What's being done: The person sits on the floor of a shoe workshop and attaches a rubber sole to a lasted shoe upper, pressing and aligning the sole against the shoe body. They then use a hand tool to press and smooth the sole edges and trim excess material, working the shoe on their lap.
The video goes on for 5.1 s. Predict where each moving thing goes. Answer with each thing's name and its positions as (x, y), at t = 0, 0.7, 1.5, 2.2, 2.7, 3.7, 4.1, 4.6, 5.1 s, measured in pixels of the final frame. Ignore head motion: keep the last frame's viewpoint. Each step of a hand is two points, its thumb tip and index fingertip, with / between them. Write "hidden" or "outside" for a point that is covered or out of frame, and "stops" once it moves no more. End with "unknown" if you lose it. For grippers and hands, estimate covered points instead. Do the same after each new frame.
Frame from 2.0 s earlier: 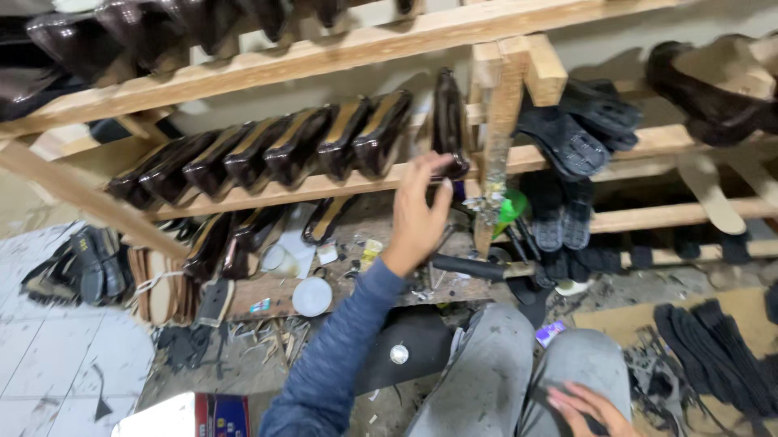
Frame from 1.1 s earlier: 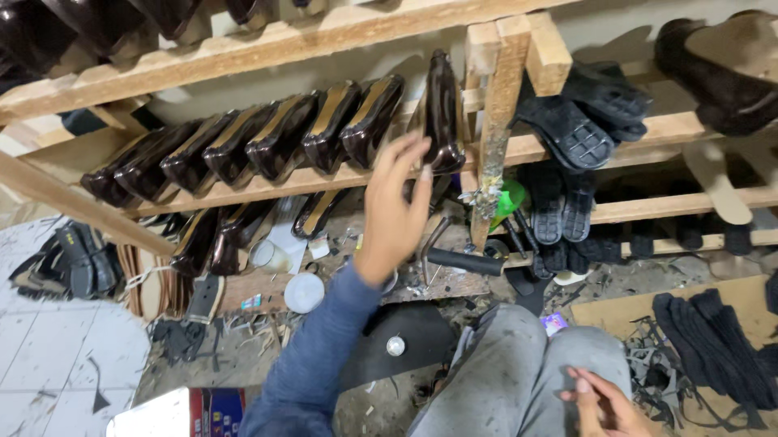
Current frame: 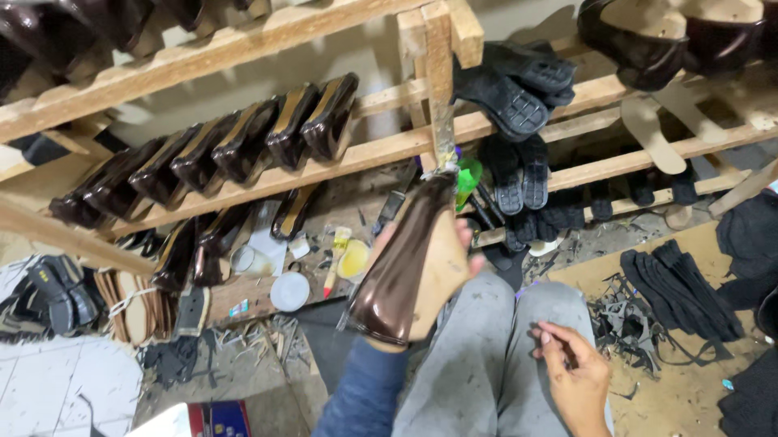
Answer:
glossy dark brown lasted shoe: (404, 261) (483, 285) (472, 311) (439, 300) (456, 295) (445, 295) (452, 294) (456, 293) (457, 288)
black rubber sole: (501, 97) (501, 97) (501, 97) (501, 97) (494, 73) (528, 89) (520, 121) (526, 89) (508, 117)
left hand: (392, 222)/(443, 208) (490, 290)/(460, 235) (482, 308)/(470, 267) (457, 294)/(454, 264) (477, 301)/(471, 268) (460, 304)/(454, 272) (464, 305)/(458, 273) (466, 308)/(460, 275) (456, 311)/(445, 277)
right hand: (545, 338)/(541, 325) (554, 322)/(550, 292) (496, 335)/(514, 288) (537, 164)/(529, 148) (478, 88)/(486, 54) (547, 96)/(528, 71) (538, 105)/(535, 83) (537, 64)/(539, 32) (514, 130)/(517, 106)

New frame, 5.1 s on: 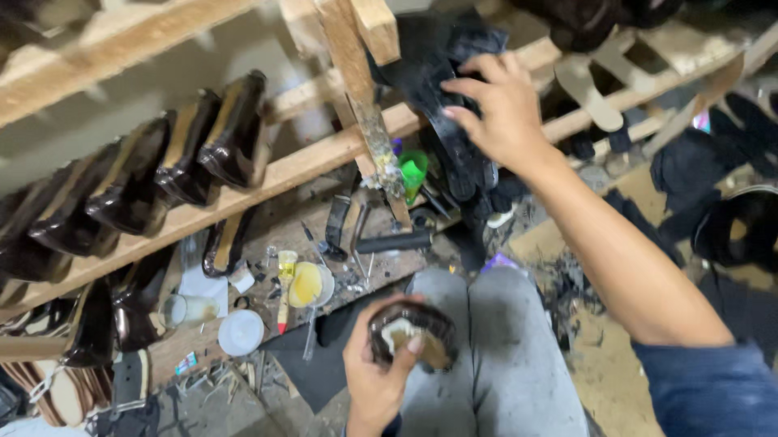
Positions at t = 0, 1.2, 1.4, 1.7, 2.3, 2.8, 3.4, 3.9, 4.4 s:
glossy dark brown lasted shoe: (412, 336) (436, 336) (438, 334) (426, 332) (426, 338) (425, 336) (428, 340) (431, 344) (434, 345)
black rubber sole: (440, 103) hidden hidden (422, 81) stops
black rubber sole: (472, 41) (472, 41) (472, 41) (472, 41) (454, 31) (489, 49) (513, 53) (542, 125) (561, 128)
left hand: (419, 336)/(401, 297) (446, 338)/(434, 300) (448, 337)/(435, 298) (436, 332)/(421, 293) (434, 343)/(420, 304) (434, 341)/(419, 303) (438, 342)/(422, 303) (441, 348)/(427, 309) (445, 347)/(429, 308)
right hand: (449, 116)/(447, 88) (381, 50)/(397, 2) (389, 73)/(391, 29) (433, 71)/(436, 59) (455, 72)/(457, 25) (503, 91)/(519, 32) (553, 139)/(524, 87) (513, 175)/(633, 103) (522, 155)/(645, 84)

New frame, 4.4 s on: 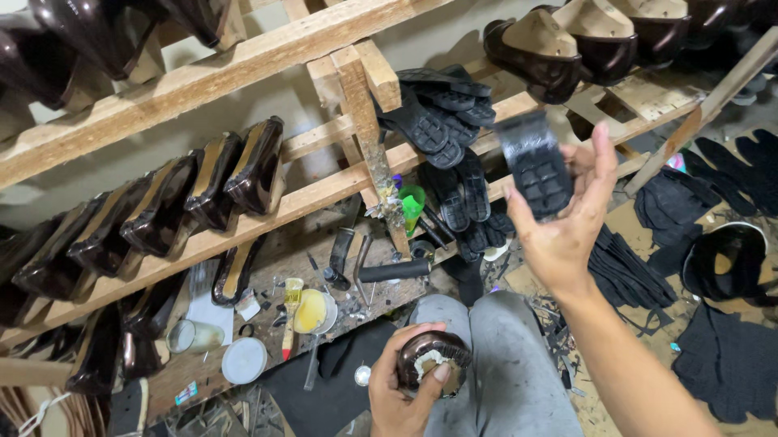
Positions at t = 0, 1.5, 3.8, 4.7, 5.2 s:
glossy dark brown lasted shoe: (434, 363) (400, 365) hidden (453, 337) (453, 349)
black rubber sole: (535, 164) hidden hidden (616, 269) (600, 308)
left hand: (444, 365)/(429, 328) (398, 365)/(379, 329) (392, 363)/(381, 337) (433, 313)/(429, 268) (412, 301)/(436, 273)
right hand: (507, 188)/(599, 130) (533, 345)/(505, 346) (496, 204)/(496, 200) (614, 292)/(607, 252) (609, 267)/(561, 248)

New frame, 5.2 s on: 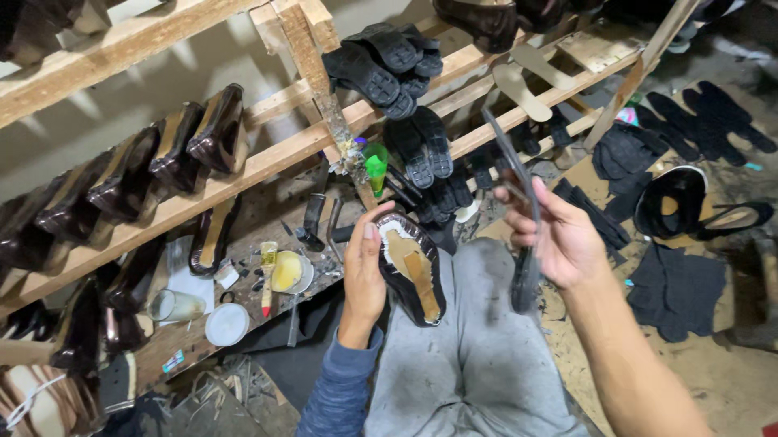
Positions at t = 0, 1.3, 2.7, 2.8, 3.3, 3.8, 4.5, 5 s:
glossy dark brown lasted shoe: (410, 267) (394, 260) (396, 269) (397, 269) (396, 269) (395, 269) (379, 285) (379, 277)
black rubber sole: (523, 209) (436, 291) (422, 290) (422, 291) (421, 293) (424, 294) (387, 294) (380, 287)
left hand: (369, 225)/(392, 206) (352, 245)/(392, 220) (400, 259)/(395, 229) (399, 259)/(395, 231) (398, 260)/(398, 234) (405, 249)/(403, 236) (357, 261)/(358, 235) (337, 247)/(342, 227)
right hand: (537, 181)/(497, 171) (450, 286)/(445, 290) (445, 288)/(442, 291) (445, 288)/(441, 291) (442, 289)/(439, 292) (442, 290)/(439, 293) (400, 295)/(398, 301) (401, 300)/(408, 313)

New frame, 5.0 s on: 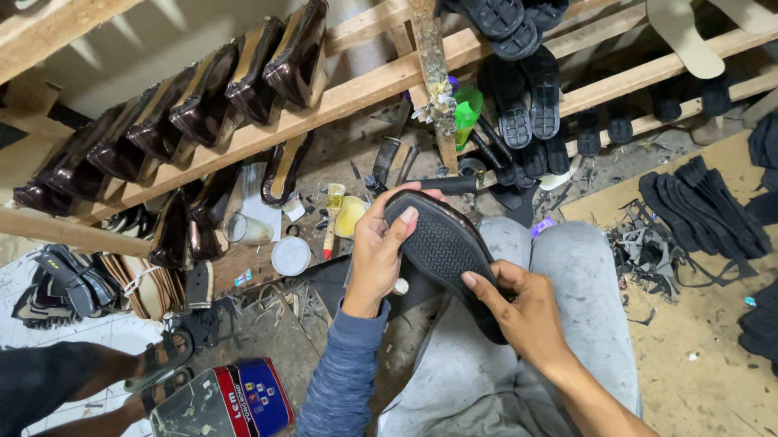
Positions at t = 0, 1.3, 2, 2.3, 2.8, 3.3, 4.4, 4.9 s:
glossy dark brown lasted shoe: (450, 250) (459, 246) (501, 259) (544, 277) (531, 332) (533, 329) (530, 306) (531, 323)
black rubber sole: (450, 261) (462, 236) (500, 272) (543, 310) (529, 377) (529, 367) (526, 336) (529, 355)
left hand: (409, 211)/(418, 186) (437, 201)/(418, 164) (469, 249)/(430, 215) (478, 317)/(452, 293) (514, 359)/(502, 322) (519, 336)/(510, 309) (519, 314)/(503, 289) (544, 322)/(530, 261)
right hand: (470, 279)/(474, 293) (474, 236)/(485, 254) (567, 313)/(543, 288) (590, 319)/(604, 296) (537, 354)/(561, 313) (539, 352)/(562, 311) (533, 321)/(558, 286) (539, 349)/(581, 256)

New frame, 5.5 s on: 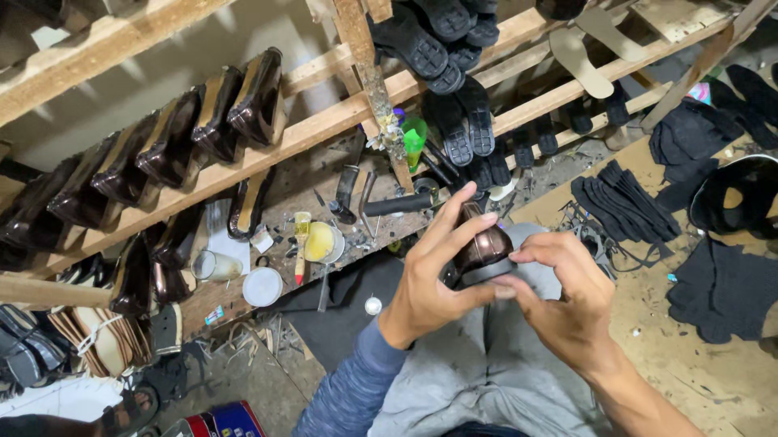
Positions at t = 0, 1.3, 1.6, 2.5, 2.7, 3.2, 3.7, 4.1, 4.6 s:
glossy dark brown lasted shoe: (481, 245) (489, 264) (468, 261) (463, 265) (464, 264) (463, 265) (468, 271) stops
black rubber sole: (486, 274) (484, 286) (470, 283) (460, 288) (458, 288) (460, 285) (471, 294) (478, 289) (470, 297)
left hand: (508, 287)/(490, 217) (489, 292)/(480, 252) (448, 278)/(438, 249) (430, 283)/(423, 261) (431, 283)/(424, 261) (435, 282)/(424, 260) (476, 293)/(466, 261) (473, 283)/(467, 257) (508, 292)/(502, 255)
right hand: (504, 275)/(522, 253) (482, 294)/(492, 276) (471, 297)/(489, 251) (462, 292)/(470, 282) (460, 288)/(468, 277) (467, 291)/(475, 262) (499, 290)/(500, 285) (501, 291)/(507, 262) (524, 289)/(529, 278)

